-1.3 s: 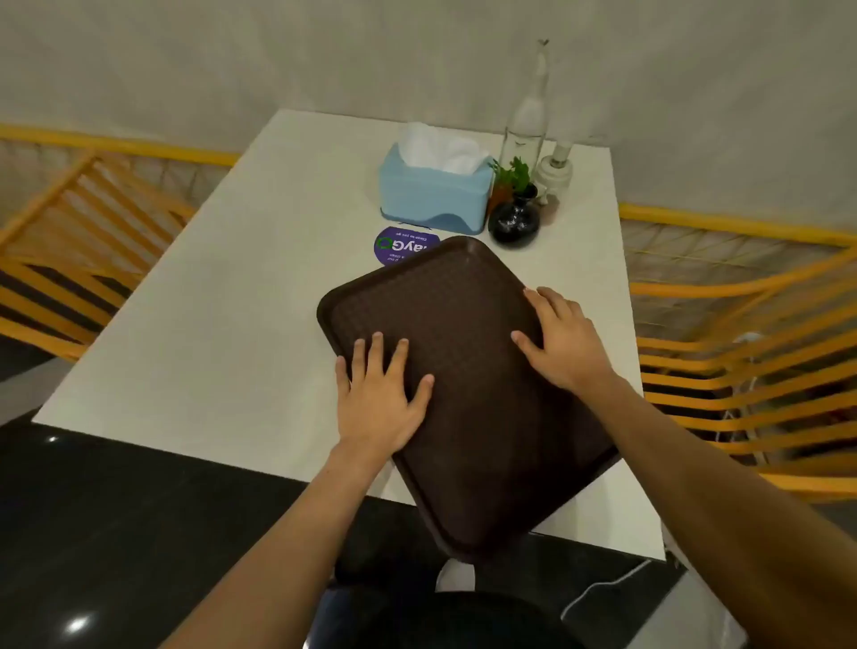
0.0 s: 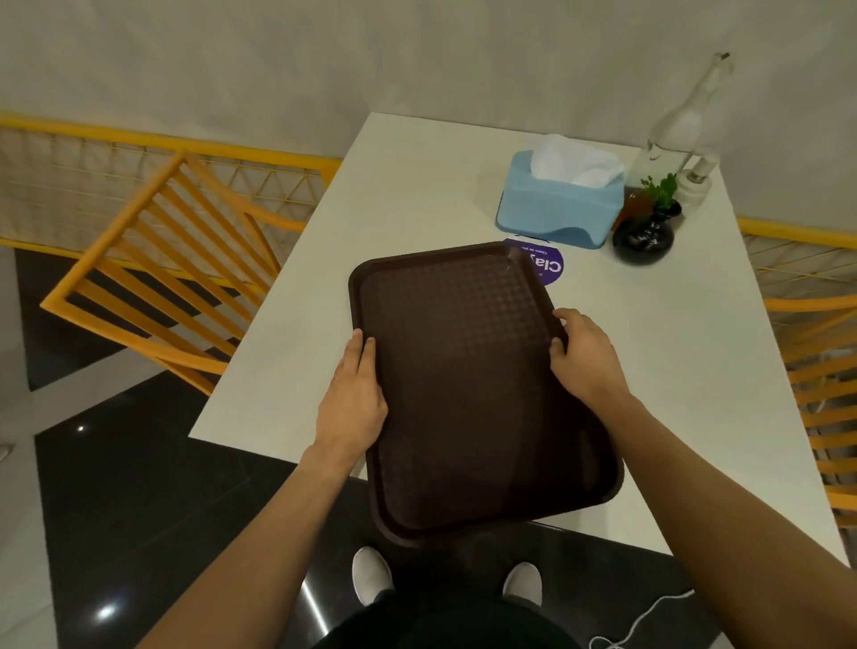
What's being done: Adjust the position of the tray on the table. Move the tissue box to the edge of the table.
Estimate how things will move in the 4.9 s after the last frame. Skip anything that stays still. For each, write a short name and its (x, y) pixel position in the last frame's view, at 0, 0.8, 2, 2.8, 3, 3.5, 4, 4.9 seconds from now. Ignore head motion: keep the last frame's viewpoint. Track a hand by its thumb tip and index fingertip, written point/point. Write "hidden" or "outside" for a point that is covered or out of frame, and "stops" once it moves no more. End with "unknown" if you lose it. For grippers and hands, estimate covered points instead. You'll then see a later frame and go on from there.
dark brown plastic tray: (471, 385) (404, 344) (372, 315) (381, 305) (382, 299) (382, 287) (381, 285) (375, 268)
left hand: (376, 374)/(368, 337) (311, 311)/(310, 289) (280, 285)/(285, 260) (292, 282)/(294, 253) (295, 278)/(296, 248) (297, 265)/(299, 236) (296, 263)/(297, 234) (490, 213)/(471, 175)
right hand: (553, 340)/(555, 312) (485, 327)/(499, 302) (456, 305)/(475, 288) (463, 299)/(484, 281) (464, 293)/(486, 275) (461, 282)/(483, 265) (459, 280)/(481, 262) (568, 221)/(600, 191)

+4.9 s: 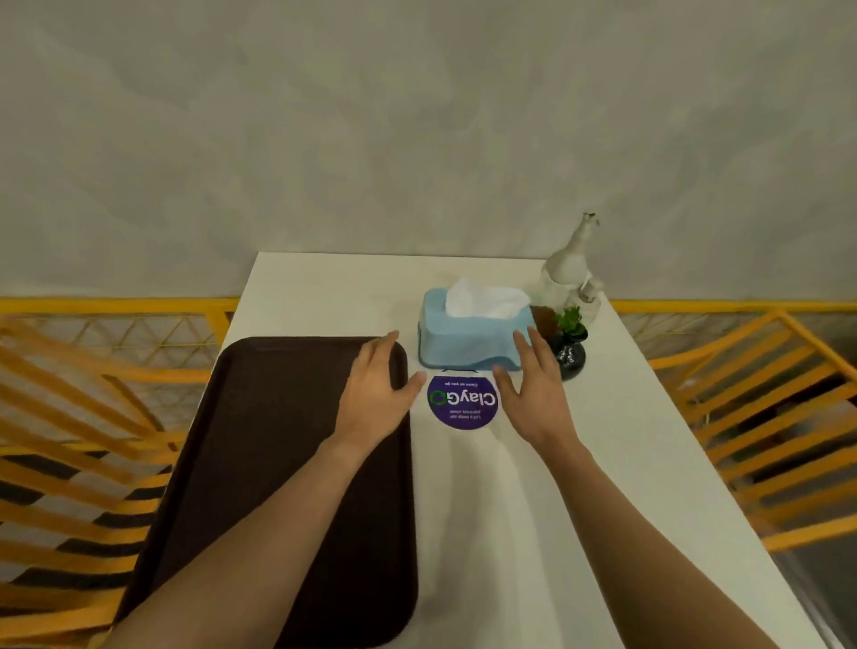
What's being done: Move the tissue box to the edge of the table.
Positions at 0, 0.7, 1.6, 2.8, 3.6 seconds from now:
light blue tissue box: (477, 327) (476, 322) (397, 292) (292, 276) (299, 249)
left hand: (422, 372)/(392, 332) (465, 342)/(440, 314) (380, 306)/(353, 285) (263, 282)/(243, 258) (271, 252)/(255, 241)
right hand: (499, 366)/(520, 331) (503, 343)/(534, 315) (421, 305)/(440, 288) (317, 285)/(339, 269) (324, 263)/(342, 251)

